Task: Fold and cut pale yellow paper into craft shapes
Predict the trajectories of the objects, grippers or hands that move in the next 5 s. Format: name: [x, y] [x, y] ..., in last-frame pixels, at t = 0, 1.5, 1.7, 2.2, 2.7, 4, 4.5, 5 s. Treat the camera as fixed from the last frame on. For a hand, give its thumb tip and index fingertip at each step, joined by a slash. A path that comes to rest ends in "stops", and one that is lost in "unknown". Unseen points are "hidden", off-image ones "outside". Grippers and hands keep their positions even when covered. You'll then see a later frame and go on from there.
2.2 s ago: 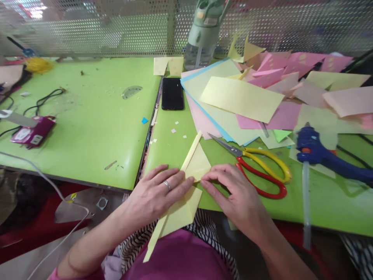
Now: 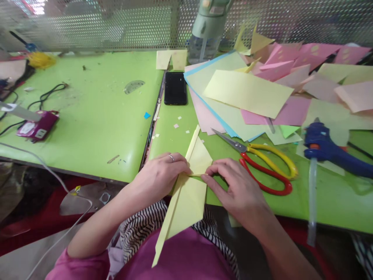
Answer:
folded pale yellow paper shape: [187, 187] [187, 189] [188, 187] [188, 188] [188, 188] [188, 184] [189, 183] [199, 192]
left hand: [180, 168]/[190, 174] [187, 184]/[192, 176] [186, 184]/[192, 176] [186, 185]/[193, 175] [185, 184]/[192, 174] [183, 183]/[192, 176] [187, 215]/[192, 199] [151, 181]/[165, 188]
right hand: [204, 174]/[208, 178] [216, 172]/[207, 167] [215, 181]/[201, 174] [205, 168]/[209, 175] [203, 168]/[210, 176] [216, 191]/[204, 173] [221, 192]/[211, 175] [231, 193]/[228, 177]

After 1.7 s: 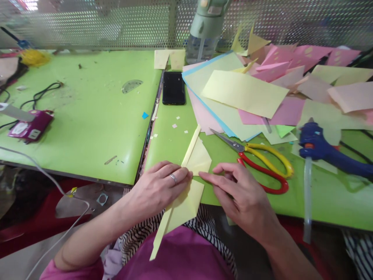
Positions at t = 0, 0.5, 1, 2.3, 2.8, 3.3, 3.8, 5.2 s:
folded pale yellow paper shape: [187, 187] [187, 188] [187, 188] [188, 185] [188, 183] [199, 193] [189, 172] [194, 190]
left hand: [185, 184]/[191, 176] [185, 186]/[192, 176] [184, 184]/[191, 174] [182, 183]/[191, 176] [187, 216]/[191, 199] [150, 182]/[164, 189] [174, 178]/[178, 173] [175, 173]/[175, 173]
right hand: [215, 181]/[201, 174] [204, 168]/[208, 175] [203, 168]/[209, 176] [215, 191]/[203, 173] [220, 192]/[211, 175] [231, 193]/[229, 177] [208, 187]/[199, 172] [186, 175]/[188, 173]

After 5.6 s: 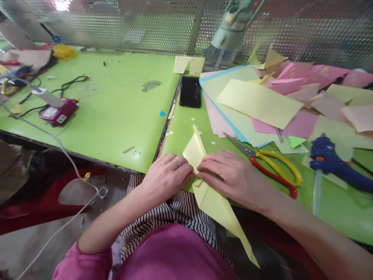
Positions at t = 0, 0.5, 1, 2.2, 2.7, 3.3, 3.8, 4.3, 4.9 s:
left hand: [194, 170]/[188, 172] [191, 166]/[187, 168] [188, 166]/[187, 166] [180, 169]/[189, 164] [182, 167]/[187, 167] [192, 168]/[189, 167] [191, 164]/[187, 166] [177, 177]/[191, 168] [182, 176]/[191, 167]
right hand: [199, 172]/[199, 172] [197, 166]/[199, 170] [197, 166]/[201, 171] [193, 166]/[199, 170] [193, 164]/[198, 170] [194, 166]/[199, 170] [194, 166]/[198, 171] [195, 165]/[198, 171] [199, 168]/[192, 169]

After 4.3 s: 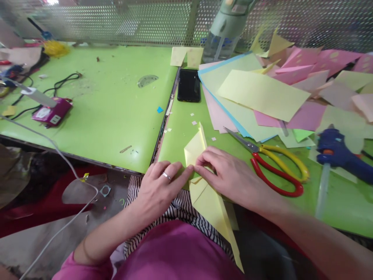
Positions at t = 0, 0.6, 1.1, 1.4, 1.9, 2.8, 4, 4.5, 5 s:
folded pale yellow paper shape: [205, 187] [205, 185] [205, 187] [208, 184] [209, 186] [204, 185] [215, 218] [208, 193] [205, 188]
left hand: [177, 176]/[191, 166] [182, 175]/[191, 165] [179, 174]/[190, 166] [178, 174]/[190, 165] [174, 173]/[190, 166] [174, 174]/[186, 170] [213, 214]/[209, 202] [193, 171]/[191, 172] [192, 174]/[190, 169]
right hand: [195, 163]/[199, 169] [199, 166]/[192, 167] [199, 182]/[193, 169] [222, 187]/[209, 172] [232, 189]/[219, 179] [244, 199]/[241, 184] [238, 246]/[232, 234] [209, 178]/[208, 175] [203, 172]/[202, 171]

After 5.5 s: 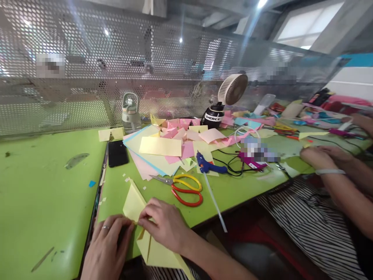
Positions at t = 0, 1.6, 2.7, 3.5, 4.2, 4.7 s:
folded pale yellow paper shape: [147, 232] [154, 193] [132, 196] [138, 194] stops
left hand: [132, 228]/[131, 224] [134, 212]/[135, 211] [134, 214]/[140, 219] [140, 214]/[146, 220] [142, 214]/[143, 219] [140, 213]/[141, 221]
right hand: [139, 221]/[141, 220] [155, 198]/[150, 193] [134, 209]/[142, 211] [135, 209]/[137, 207] [136, 209]/[145, 210] [135, 208]/[146, 210]

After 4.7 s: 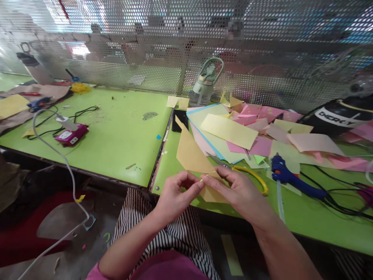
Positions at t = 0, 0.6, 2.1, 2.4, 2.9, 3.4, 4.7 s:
folded pale yellow paper shape: [203, 167] [205, 168] [209, 167] [208, 167] [197, 166] [201, 162] [202, 160]
left hand: [204, 182]/[199, 188] [201, 181]/[200, 188] [199, 178]/[201, 186] [199, 176]/[195, 178] [185, 165]/[183, 162] [192, 170]/[191, 166] [194, 166]/[188, 168]
right hand: [202, 176]/[206, 183] [205, 173]/[205, 179] [205, 174]/[202, 175] [204, 175]/[201, 175] [224, 180]/[227, 181] [211, 172]/[208, 179] [197, 173]/[194, 171]

